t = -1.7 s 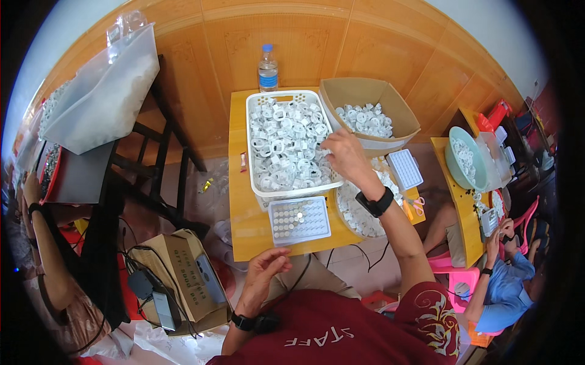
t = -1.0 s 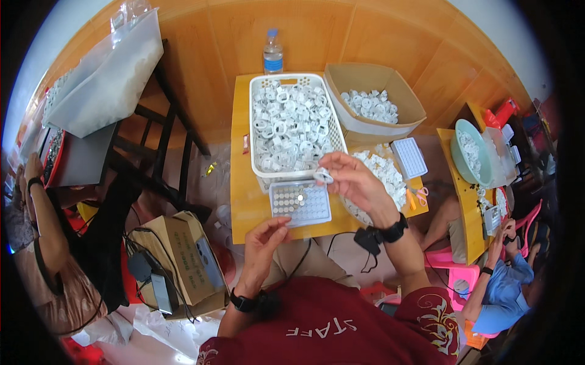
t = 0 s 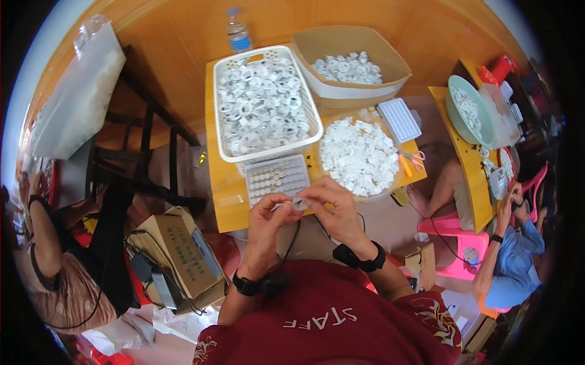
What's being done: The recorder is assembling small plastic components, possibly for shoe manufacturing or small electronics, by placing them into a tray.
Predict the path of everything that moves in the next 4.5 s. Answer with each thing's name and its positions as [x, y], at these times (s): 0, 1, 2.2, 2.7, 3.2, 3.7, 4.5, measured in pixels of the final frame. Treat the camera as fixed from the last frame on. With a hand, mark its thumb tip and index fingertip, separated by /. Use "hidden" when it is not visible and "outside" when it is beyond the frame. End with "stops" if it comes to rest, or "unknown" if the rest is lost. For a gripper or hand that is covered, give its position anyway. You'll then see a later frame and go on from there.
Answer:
round white plastic housing: [299, 203] [271, 225] [278, 215] [278, 216] [285, 223] [282, 220] [279, 217]
left hand: [285, 204]/[291, 199] [261, 229]/[268, 215] [270, 216]/[274, 204] [273, 217]/[276, 206] [278, 222]/[283, 212] [274, 222]/[279, 210] [270, 218]/[276, 207]
right hand: [308, 203]/[303, 195] [292, 184]/[291, 179] [286, 216]/[282, 211] [286, 217]/[282, 212] [288, 217]/[291, 212] [300, 171]/[291, 161] [302, 178]/[298, 174]

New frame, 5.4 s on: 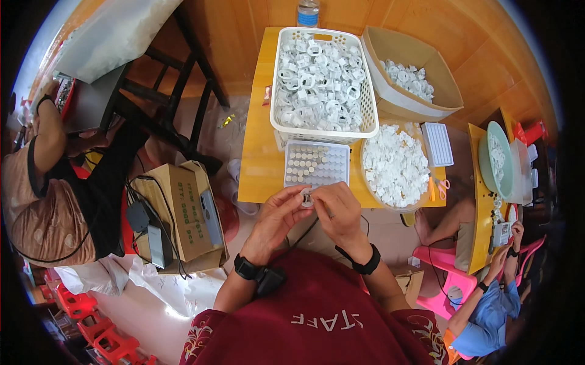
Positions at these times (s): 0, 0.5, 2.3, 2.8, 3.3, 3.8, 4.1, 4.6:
round white plastic housing: [307, 198] [310, 198] [317, 212] stops
small white plastic cap: hidden hidden hidden [382, 172] [384, 174] [370, 185] [351, 197] [318, 216]
left hand: [298, 197]/[306, 187] [304, 197]/[309, 188] [309, 211]/[316, 202] [312, 214]/[319, 205] [310, 212]/[318, 203] [307, 211]/[316, 201] [306, 209]/[315, 201] [310, 210]/[320, 200]
right hand: [318, 198]/[317, 194] [319, 202]/[319, 195] [372, 180]/[371, 171] [383, 172]/[383, 167] [384, 174]/[387, 167] [372, 184]/[372, 174] [356, 198]/[353, 187] [327, 216]/[324, 206]

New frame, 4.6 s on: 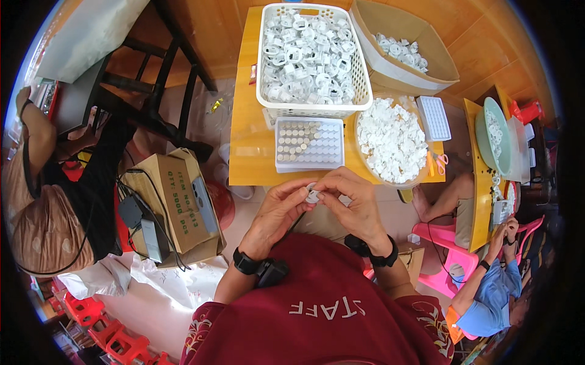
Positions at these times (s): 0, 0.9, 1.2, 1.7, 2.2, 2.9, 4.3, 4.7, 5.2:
left hand: [304, 190]/[314, 179] [309, 193]/[317, 182] [313, 192]/[320, 185] [317, 193]/[322, 181] [313, 188]/[314, 179] [304, 194]/[311, 179] [301, 194]/[306, 177] [292, 197]/[300, 185] [296, 199]/[305, 189]
right hand: [323, 195]/[319, 185] [323, 195]/[323, 190] [322, 197]/[321, 189] [325, 191]/[327, 186] [317, 188]/[320, 185] [320, 187]/[319, 180] [433, 72]/[435, 64] [327, 84]/[326, 75] [335, 72]/[334, 70]

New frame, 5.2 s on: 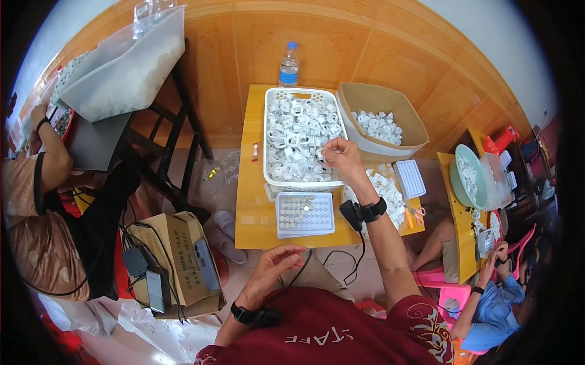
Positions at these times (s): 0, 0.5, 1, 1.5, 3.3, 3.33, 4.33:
round white plastic housing: [324, 155] [307, 217] [308, 225] [306, 261] [299, 243] [299, 243] [303, 247]
left hand: [296, 257]/[303, 249] [286, 220]/[297, 210] [299, 229]/[304, 216] [291, 247]/[304, 244] [294, 249]/[296, 235] [295, 250]/[296, 235] [301, 255]/[302, 240]
right hand: [325, 151]/[324, 149] [320, 224]/[315, 211] [312, 238]/[317, 217] [312, 269]/[304, 253] [308, 245]/[307, 238] [308, 245]/[307, 239] [313, 236]/[314, 231]

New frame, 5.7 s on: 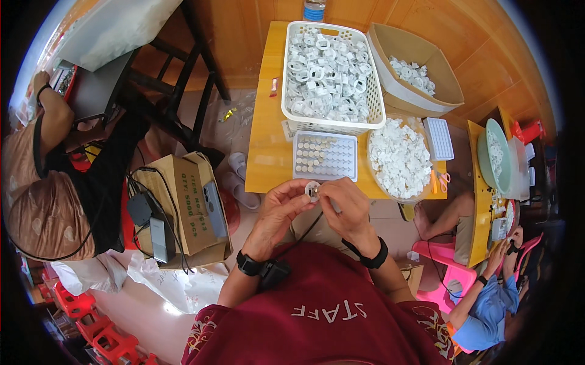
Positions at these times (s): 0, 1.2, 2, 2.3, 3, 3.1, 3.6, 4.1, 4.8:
round white plastic housing: [313, 191] [324, 195] [330, 203] [328, 203] [326, 203] [326, 204] [325, 200] stops
small white plastic cap: hidden hidden hidden [385, 157] [379, 170] [372, 175] [327, 203] [326, 204] hidden
left hand: [305, 197]/[310, 182] [320, 199]/[324, 186] [321, 204]/[327, 194] [320, 204]/[325, 193] [318, 204]/[324, 194] [319, 204]/[324, 193] [316, 199]/[324, 189] unknown
right hand: [324, 194]/[324, 191] [330, 196]/[332, 192] [383, 161]/[384, 153] [387, 159]/[387, 154] [385, 171]/[382, 161] [377, 176]/[375, 165] [335, 204]/[333, 197] [333, 204]/[330, 196] [330, 201]/[333, 195]

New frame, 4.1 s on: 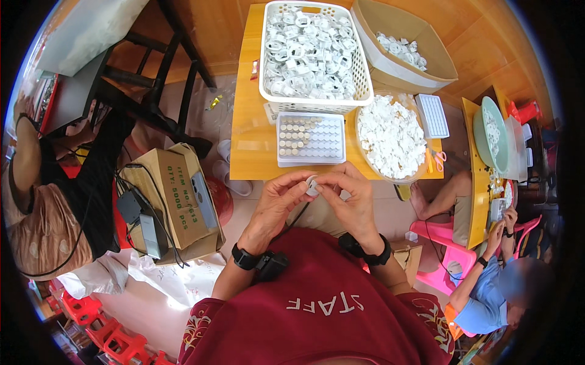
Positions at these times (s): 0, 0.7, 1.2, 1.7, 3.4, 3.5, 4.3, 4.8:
right hand: [321, 188]/[317, 179] [318, 185]/[320, 178] [312, 183]/[316, 179] [319, 182]/[318, 176] [319, 183]/[317, 176] [319, 183]/[317, 176] [314, 182]/[312, 175] [401, 104]/[399, 99]

